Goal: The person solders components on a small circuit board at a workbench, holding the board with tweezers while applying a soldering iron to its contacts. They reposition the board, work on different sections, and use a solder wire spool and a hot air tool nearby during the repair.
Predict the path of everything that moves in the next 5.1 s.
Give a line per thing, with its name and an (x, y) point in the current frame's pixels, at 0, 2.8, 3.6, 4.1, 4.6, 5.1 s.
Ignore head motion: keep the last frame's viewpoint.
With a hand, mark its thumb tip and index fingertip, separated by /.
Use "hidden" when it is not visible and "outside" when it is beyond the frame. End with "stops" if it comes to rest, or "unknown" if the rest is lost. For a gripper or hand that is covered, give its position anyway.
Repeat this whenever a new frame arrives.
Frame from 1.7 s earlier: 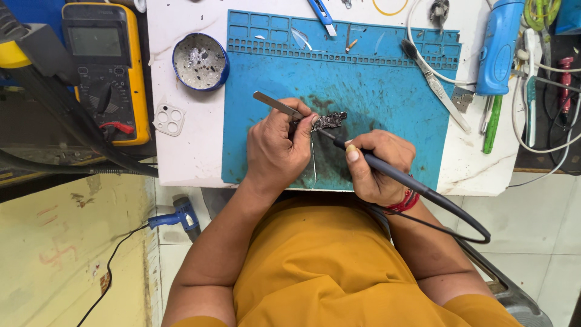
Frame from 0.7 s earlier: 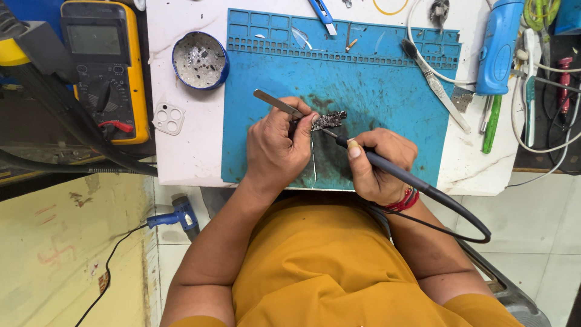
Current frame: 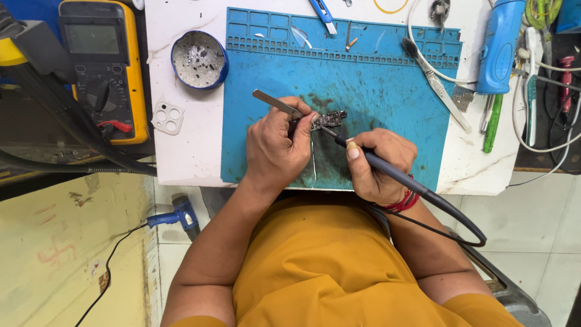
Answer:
small circuit board: (325, 121) (321, 120) (319, 116) (309, 105) (321, 101) (323, 100)
metal tweezers: (283, 106) (245, 190) (394, 84) (393, 89) (389, 83) (387, 95)
left hand: (314, 113)/(304, 110) (278, 190)/(271, 181) (298, 125)/(310, 104) (316, 137)/(301, 66) (332, 134)/(310, 60) (334, 134)/(313, 61)
right hand: (353, 141)/(356, 146) (151, 13)/outside (362, 73)/(366, 69) (358, 84)/(361, 79) (355, 90)/(357, 82) (348, 100)/(353, 92)

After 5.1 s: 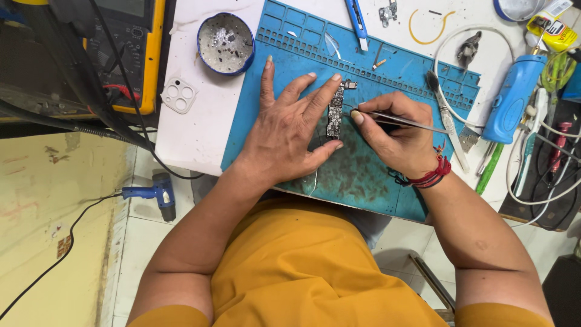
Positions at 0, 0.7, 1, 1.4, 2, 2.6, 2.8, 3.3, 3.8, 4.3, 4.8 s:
metal tweezers: (396, 119) (396, 119) (397, 119) (395, 118) (395, 118) (395, 117) (397, 115) (410, 117) (396, 120) stops
left hand: (339, 145)/(337, 72) (338, 146)/(336, 73) (339, 146)/(337, 73) (339, 146)/(336, 74) (338, 146)/(335, 73) (339, 146)/(336, 74) (334, 145)/(336, 72) (324, 127)/(338, 85) stops
right hand: (358, 115)/(365, 109) (358, 115)/(364, 109) (359, 114)/(366, 108) (359, 113)/(365, 107) (357, 114)/(362, 107) (358, 114)/(364, 106) (362, 110)/(369, 102) (370, 107)/(378, 99) (358, 114)/(365, 110) stops

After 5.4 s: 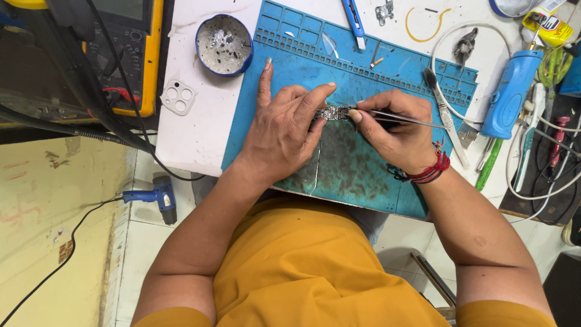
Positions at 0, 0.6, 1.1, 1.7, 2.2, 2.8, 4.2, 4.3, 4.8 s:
left hand: (321, 121)/(331, 82) (321, 121)/(331, 82) (322, 123)/(333, 84) (321, 122)/(332, 84) (322, 122)/(332, 85) (321, 122)/(332, 85) (340, 150)/(331, 84) stops
right hand: (354, 114)/(363, 108) (354, 115)/(362, 110) (353, 117)/(361, 109) (352, 118)/(360, 111) (352, 118)/(360, 110) (353, 117)/(360, 109) (362, 104)/(367, 95) (362, 108)/(368, 100) (359, 117)/(364, 111)

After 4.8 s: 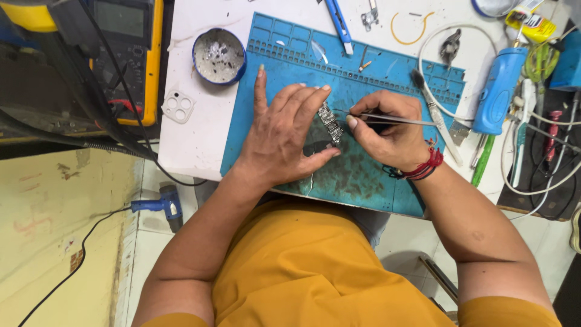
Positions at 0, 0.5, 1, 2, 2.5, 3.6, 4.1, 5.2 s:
left hand: (335, 153)/(325, 85) (333, 151)/(321, 83) (334, 151)/(321, 83) (334, 151)/(320, 83) (334, 152)/(320, 82) (334, 151)/(320, 82) (334, 151)/(320, 83) (320, 129)/(324, 106)

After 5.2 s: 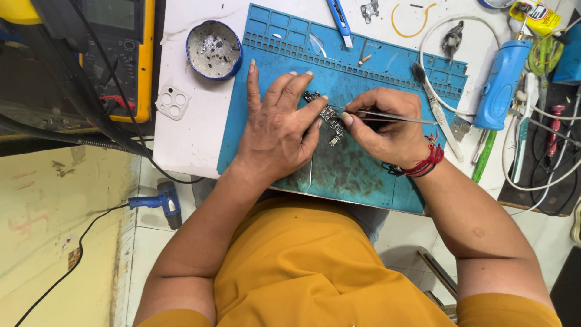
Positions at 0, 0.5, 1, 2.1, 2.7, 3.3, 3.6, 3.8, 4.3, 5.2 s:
metal tweezers: (383, 115) (382, 115) (385, 112) (384, 114) (385, 114) (384, 114) (391, 100) (387, 101) (380, 127) (375, 125)
left hand: (319, 124)/(323, 101) (319, 123)/(322, 100) (318, 122)/(315, 103) (319, 122)/(316, 110) (319, 122)/(315, 110) (320, 122)/(315, 111) (318, 122)/(309, 113) (319, 121)/(305, 116) (317, 125)/(306, 116) (317, 124)/(304, 121)
right hand: (347, 116)/(352, 109) (346, 118)/(352, 111) (350, 112)/(354, 106) (347, 114)/(353, 109) (348, 114)/(354, 109) (349, 112)/(355, 106) (357, 96)/(363, 80) (353, 98)/(360, 80) (346, 120)/(346, 111) (340, 121)/(341, 112)

